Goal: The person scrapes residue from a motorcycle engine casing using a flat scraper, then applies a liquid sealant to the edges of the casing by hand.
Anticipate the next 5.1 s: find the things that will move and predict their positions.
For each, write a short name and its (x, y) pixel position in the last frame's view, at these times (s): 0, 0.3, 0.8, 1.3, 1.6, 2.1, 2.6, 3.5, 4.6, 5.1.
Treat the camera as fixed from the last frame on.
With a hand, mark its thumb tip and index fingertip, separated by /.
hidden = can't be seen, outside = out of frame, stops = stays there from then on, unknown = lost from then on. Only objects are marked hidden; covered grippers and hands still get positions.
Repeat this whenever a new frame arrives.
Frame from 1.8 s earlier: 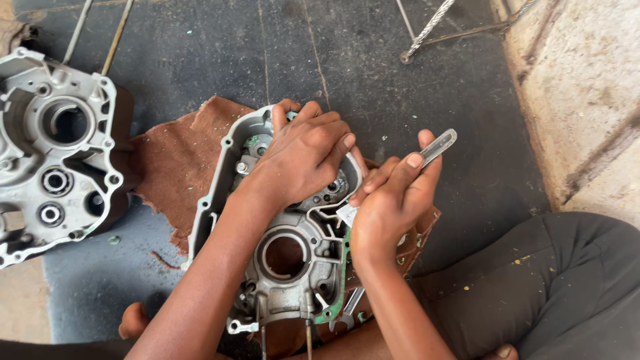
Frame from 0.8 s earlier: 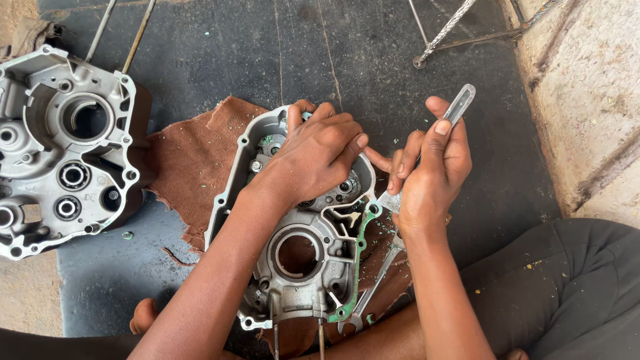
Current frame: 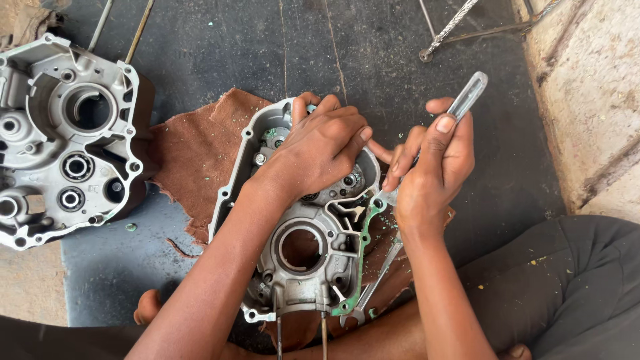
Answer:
flat metal scraper: (436, 138) (428, 148) (434, 140) (417, 130) (409, 131) (413, 131) (432, 139) (417, 142) (412, 146) (408, 155)
right hand: (450, 119)/(422, 109) (452, 128)/(420, 121) (447, 115)/(418, 110) (414, 103)/(394, 100) (397, 105)/(382, 98) (398, 105)/(383, 97) (452, 96)/(414, 102) (449, 104)/(405, 134) (439, 113)/(401, 144) (433, 127)/(396, 156)

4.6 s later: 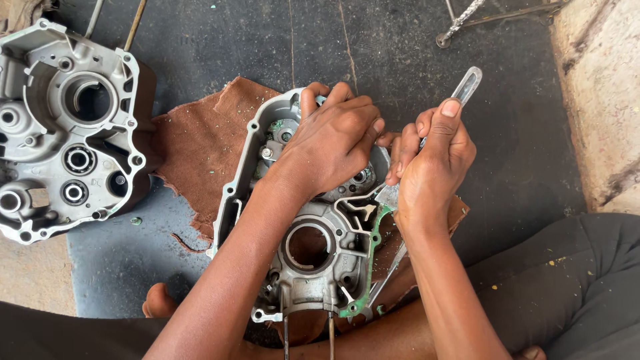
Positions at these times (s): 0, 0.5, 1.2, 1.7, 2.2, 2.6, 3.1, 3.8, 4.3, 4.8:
flat metal scraper: (431, 138) (426, 147) (461, 160) (450, 174) (505, 153) (479, 147) (457, 159) (471, 169) (466, 172) (465, 172)
right hand: (462, 102)/(418, 135) (455, 118)/(413, 148) (505, 135)/(450, 151) (499, 151)/(443, 165) (566, 126)/(523, 125) (506, 116)/(481, 110) (471, 130)/(456, 115) (506, 144)/(467, 143) (505, 147)/(460, 146) (500, 147)/(457, 148)

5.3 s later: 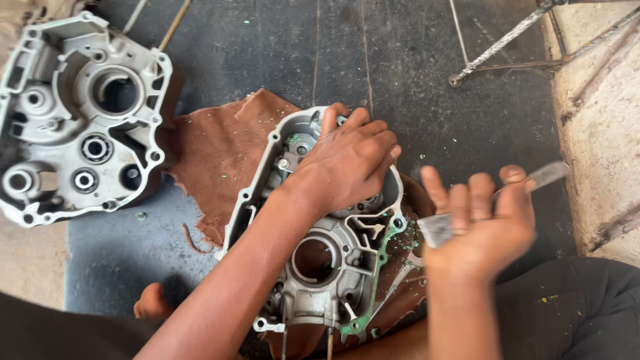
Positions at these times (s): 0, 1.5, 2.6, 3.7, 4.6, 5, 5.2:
flat metal scraper: (494, 199) (523, 252) hidden (568, 220) (508, 189) (503, 183) (496, 183)
left hand: (390, 154)/(382, 160) (537, 206)/(534, 195) unknown
right hand: (527, 179)/(503, 178) (505, 221)/(489, 199) (563, 190)/(523, 184) outside/(603, 161) (550, 167)/(522, 168) (546, 165)/(516, 164) (539, 164)/(510, 163)

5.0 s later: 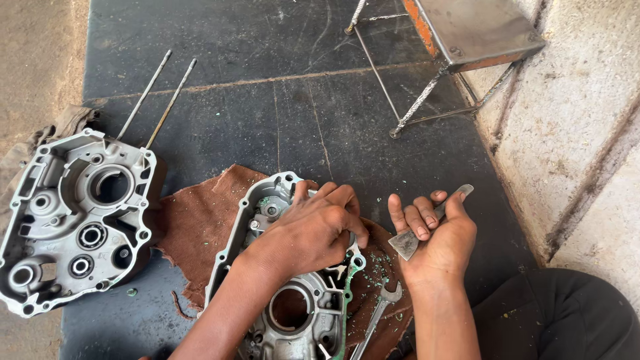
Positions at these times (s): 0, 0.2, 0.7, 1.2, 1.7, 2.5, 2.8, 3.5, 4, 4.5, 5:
flat metal scraper: (435, 216) (429, 216) (421, 203) (392, 204) (392, 208) (391, 205) (386, 201) (383, 202) (414, 227) (420, 237) (420, 237)
engine casing half with green gasket residue: (287, 275) (287, 275) (287, 275) (287, 275) (287, 275) (287, 275) (287, 275) (287, 275) (290, 269) (291, 303) (306, 300)
open-ended steel wrench: (370, 330) (370, 330) (370, 330) (370, 330) (370, 330) (370, 330) (370, 330) (370, 330) (370, 330) outside (380, 333)
left hand: (338, 238)/(361, 251) (333, 237)/(361, 249) (331, 218)/(347, 186) (348, 211)/(345, 212) (345, 212)/(343, 217) (344, 213)/(342, 213) (344, 213)/(344, 212) (342, 213)/(340, 214) (344, 229)/(342, 212) (337, 236)/(344, 212) (310, 226)/(319, 205)
right hand: (466, 195)/(438, 199) (460, 195)/(433, 199) (450, 184)/(422, 170) (427, 178)/(413, 179) (429, 181)/(410, 189) (422, 184)/(418, 187) (411, 173)/(408, 185) (411, 172)/(395, 182) (412, 228)/(432, 225) (357, 330)/(385, 337) (374, 317)/(381, 290)

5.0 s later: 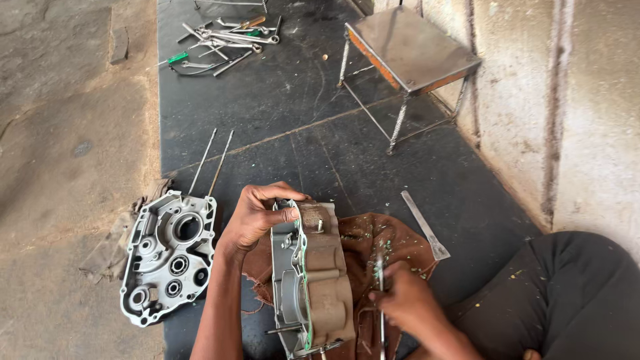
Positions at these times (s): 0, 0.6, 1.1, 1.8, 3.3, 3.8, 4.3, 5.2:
engine casing half with green gasket residue: (312, 278) (302, 281) (299, 282) (301, 281) (304, 273) (302, 268) (305, 268) (297, 264)
open-ended steel wrench: (382, 305) (367, 215) (327, 204) (325, 196) (385, 236) (408, 240) (406, 261) (398, 261)
left hand: (301, 215)/(305, 200) (300, 221)/(304, 204) (294, 224)/(298, 203) (292, 225)/(294, 208) (339, 218)/(341, 202) (350, 227)/(352, 211) (354, 230)/(359, 214) (359, 225)/(361, 221)
right hand: (382, 300)/(386, 277) (364, 226)/(357, 199) (316, 213)/(295, 203) (327, 202)/(296, 207) (358, 235)/(352, 227) (384, 220)/(374, 229) (390, 248)/(381, 243) (421, 233)/(427, 234)

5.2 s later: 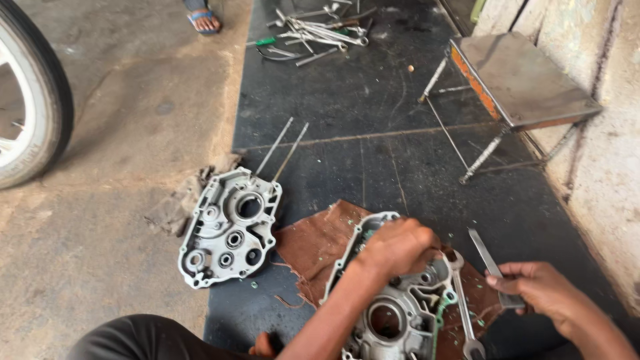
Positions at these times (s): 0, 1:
flat metal scraper: (492, 268) (476, 258)
left hand: (437, 259)/(438, 256) (438, 253)/(427, 245)
right hand: (491, 282)/(494, 283) (455, 273)/(458, 259)

